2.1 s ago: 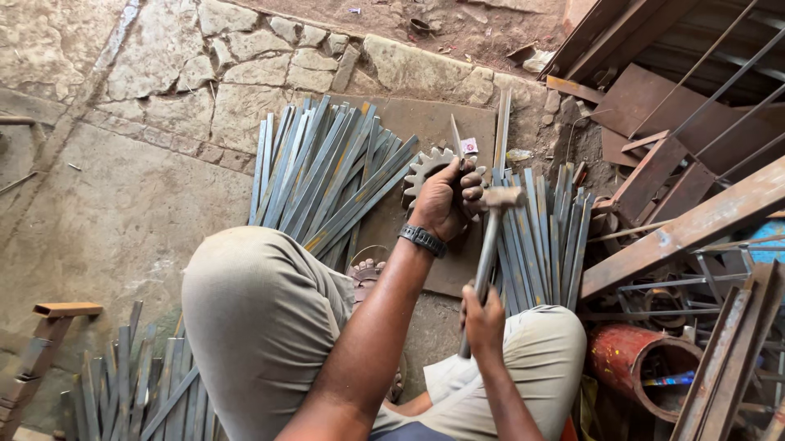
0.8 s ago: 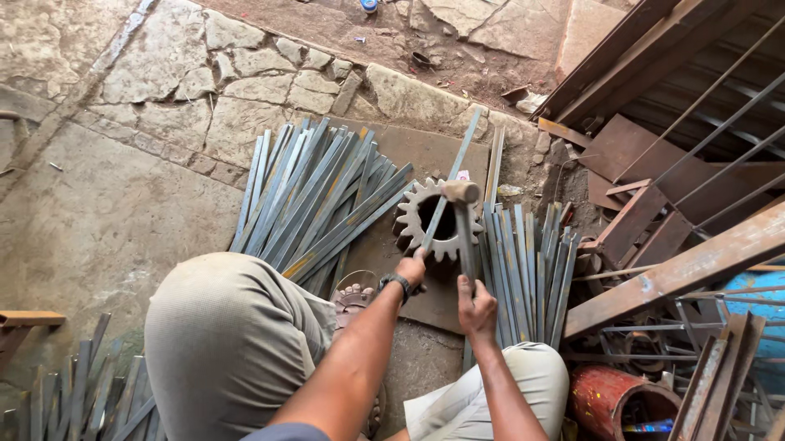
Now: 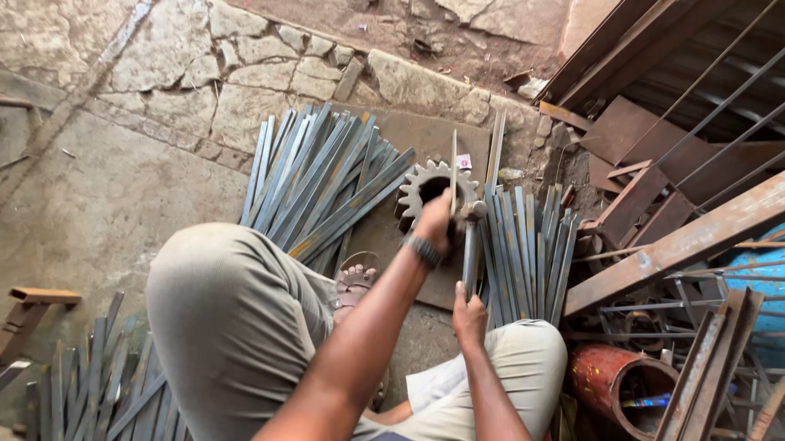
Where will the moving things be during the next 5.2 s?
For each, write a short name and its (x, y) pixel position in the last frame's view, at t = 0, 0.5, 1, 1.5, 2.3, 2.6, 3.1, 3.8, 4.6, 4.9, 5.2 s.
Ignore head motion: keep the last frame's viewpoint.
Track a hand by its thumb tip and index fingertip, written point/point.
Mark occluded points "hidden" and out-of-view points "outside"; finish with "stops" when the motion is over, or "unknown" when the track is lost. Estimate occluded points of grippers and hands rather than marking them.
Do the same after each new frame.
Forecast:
metal-handled hammer: (470, 255) (469, 256) (474, 255) (452, 220) (477, 248) (470, 250) (472, 246) (466, 226) (475, 248) stops
flat grey steel strip: (454, 184) (462, 167) (439, 198) (429, 222) (448, 189) (457, 171) (460, 166) (436, 214) (466, 161) (463, 160) (457, 175)
left hand: (449, 188)/(459, 203) (457, 158)/(465, 171) (414, 261)/(420, 291) (400, 290)/(405, 319) (448, 229)/(449, 241) (458, 166)/(461, 176) (456, 158)/(462, 171) (411, 285)/(417, 309) (461, 155)/(471, 172) (459, 150)/(469, 164) (450, 186)/(456, 210)
right hand: (460, 284)/(460, 305) (458, 284)/(458, 304) (467, 284)/(462, 309) (452, 246)/(459, 263) (470, 279)/(472, 296) (462, 278)/(467, 294) (463, 275)/(464, 295) (465, 257)/(465, 270) (466, 277)/(471, 293) (466, 279)/(467, 296) (466, 274)/(470, 290)

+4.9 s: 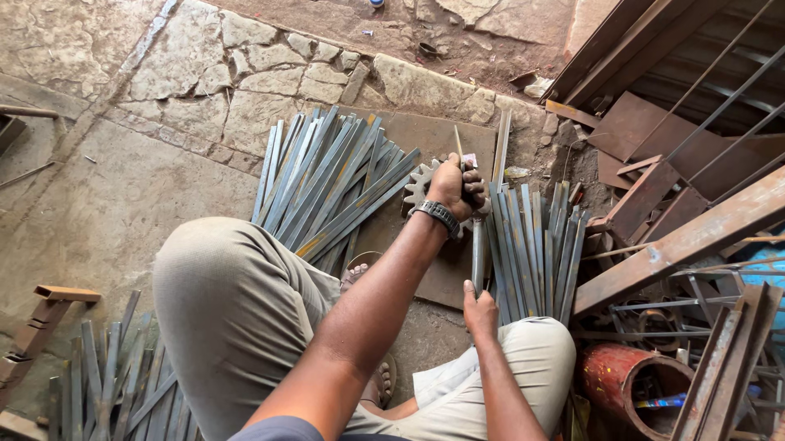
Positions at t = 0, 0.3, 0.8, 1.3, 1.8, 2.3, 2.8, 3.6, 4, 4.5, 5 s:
metal-handled hammer: (477, 251) (479, 251) (487, 245) (485, 241) (480, 249) (481, 247) (486, 247) (487, 188) (494, 204) (483, 257) (485, 258)
flat grey steel strip: (461, 162) (456, 176) (467, 159) (468, 155) (457, 176) (475, 157) (451, 184) (432, 242) (440, 233) (472, 192) (460, 200)
left hand: (457, 152)/(467, 166) (449, 188)/(455, 212) (440, 225)/(424, 242) (441, 226)/(426, 240) (445, 189)/(456, 209) (464, 147)/(478, 172) (430, 234)/(431, 260) (410, 305)/(407, 332) (419, 297)/(415, 316) (464, 174)/(495, 197) (454, 173)/(480, 233)
right hand: (469, 282)/(470, 299) (468, 277)/(472, 293) (478, 279)/(475, 292) (476, 272)/(476, 290) (469, 276)/(473, 293) (470, 275)/(469, 297) (478, 278)/(476, 297) (488, 212)/(481, 233) (491, 224)/(492, 243) (478, 285)/(480, 301) (479, 285)/(480, 300)

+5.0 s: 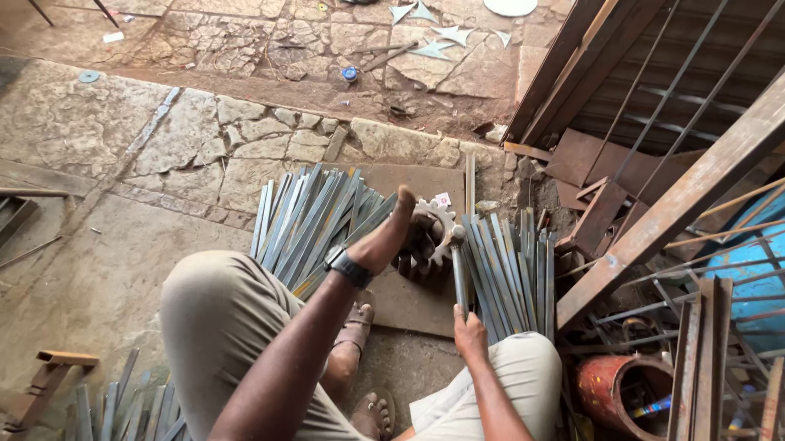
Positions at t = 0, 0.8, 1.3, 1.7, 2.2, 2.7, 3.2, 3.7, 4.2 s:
metal-handled hammer: (460, 279) (465, 278) (652, 295) (582, 232) (541, 266) (507, 329) (489, 202) (467, 215) (450, 317)
flat grey steel strip: (412, 214) (432, 234) (431, 255) (425, 252) (431, 248) (443, 228) (428, 261) (429, 259) (399, 212)
left hand: (402, 190)/(435, 243) (455, 234)/(421, 253) (454, 233)/(440, 243) (449, 229)/(438, 238) (444, 241)/(434, 250) (422, 284)/(420, 299) (413, 301)/(414, 327) (415, 299)/(415, 324) (384, 249)/(377, 262)
right hand: (457, 305)/(460, 321) (461, 310)/(462, 331) (594, 313)/(593, 330) (577, 246)/(570, 275) (529, 276)/(532, 292) (493, 334)/(495, 351) (478, 221)/(497, 195) (453, 235)/(463, 213) (438, 312)/(453, 299)

